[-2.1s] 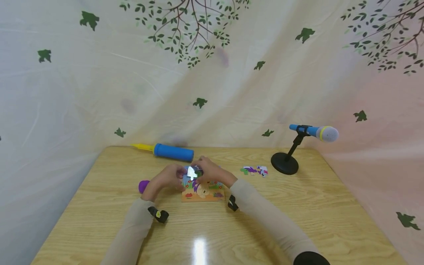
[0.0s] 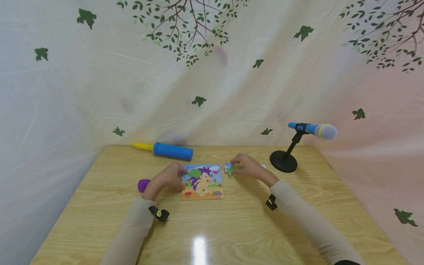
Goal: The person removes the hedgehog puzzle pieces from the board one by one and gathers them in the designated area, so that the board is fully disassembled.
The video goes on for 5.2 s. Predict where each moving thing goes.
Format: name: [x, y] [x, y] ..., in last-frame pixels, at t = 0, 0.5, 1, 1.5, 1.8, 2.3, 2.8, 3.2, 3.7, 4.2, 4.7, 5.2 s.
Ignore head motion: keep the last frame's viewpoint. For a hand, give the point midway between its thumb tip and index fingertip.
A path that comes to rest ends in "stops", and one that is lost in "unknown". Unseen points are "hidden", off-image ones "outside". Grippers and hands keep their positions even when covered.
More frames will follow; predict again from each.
left hand: [187, 181] [186, 181] [187, 181] [187, 181] [187, 181] [187, 181] [191, 184] [195, 186] stops
right hand: [231, 168] [234, 170] [235, 169] [234, 169] [226, 171] [215, 182] [213, 184] [213, 184] [213, 183] [212, 182] [213, 180] [216, 179]

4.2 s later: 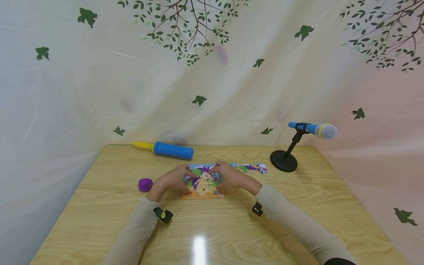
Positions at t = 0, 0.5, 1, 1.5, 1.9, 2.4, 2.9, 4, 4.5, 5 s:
puzzle edge piece with hedgehog snout and flower: [211, 177] [211, 178] [213, 177] [232, 177] [243, 178] [257, 179] [265, 180] hidden [264, 181] [264, 181]
right hand: [213, 181] [214, 180] [217, 178] [233, 177] [246, 178] [260, 180] [266, 181] [248, 174] [215, 177] [202, 183]

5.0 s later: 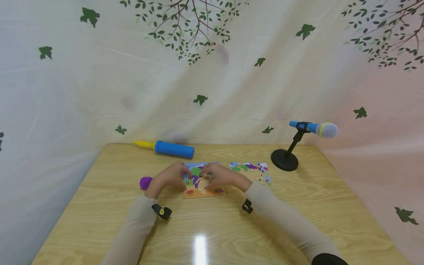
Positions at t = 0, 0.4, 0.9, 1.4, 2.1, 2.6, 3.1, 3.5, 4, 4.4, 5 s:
center puzzle piece with hedgehog body: [204, 180] [204, 180] [204, 180] [204, 180] [204, 179] [204, 178] [204, 178] [204, 177] [206, 178] [218, 178] [246, 178]
right hand: [203, 181] [203, 182] [202, 182] [202, 182] [202, 182] [201, 182] [202, 180] [203, 178] [205, 177] [218, 177] [246, 176]

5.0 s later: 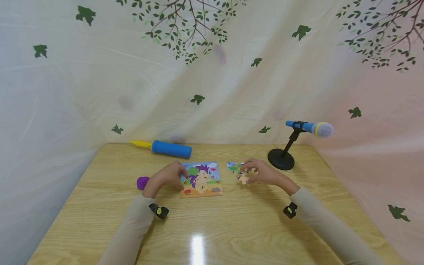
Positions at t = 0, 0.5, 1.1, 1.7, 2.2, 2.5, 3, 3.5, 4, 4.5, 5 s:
right hand: [243, 175] [248, 177] [248, 178] [249, 179] [249, 178] [243, 175] [209, 176] [193, 182] stops

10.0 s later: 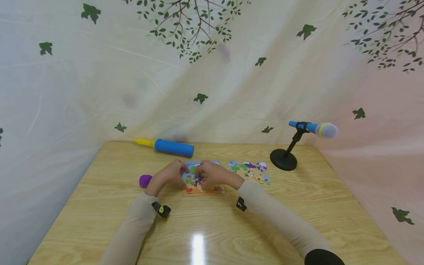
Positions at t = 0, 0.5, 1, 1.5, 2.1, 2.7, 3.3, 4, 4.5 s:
puzzle edge piece with purple spikes and grass: [197, 178] [215, 177] [230, 175] [236, 176] [237, 176] [237, 176] [237, 177] [236, 176] hidden
right hand: [200, 182] [217, 179] [233, 178] [236, 178] [237, 178] [238, 179] [238, 179] [226, 179] [215, 185]

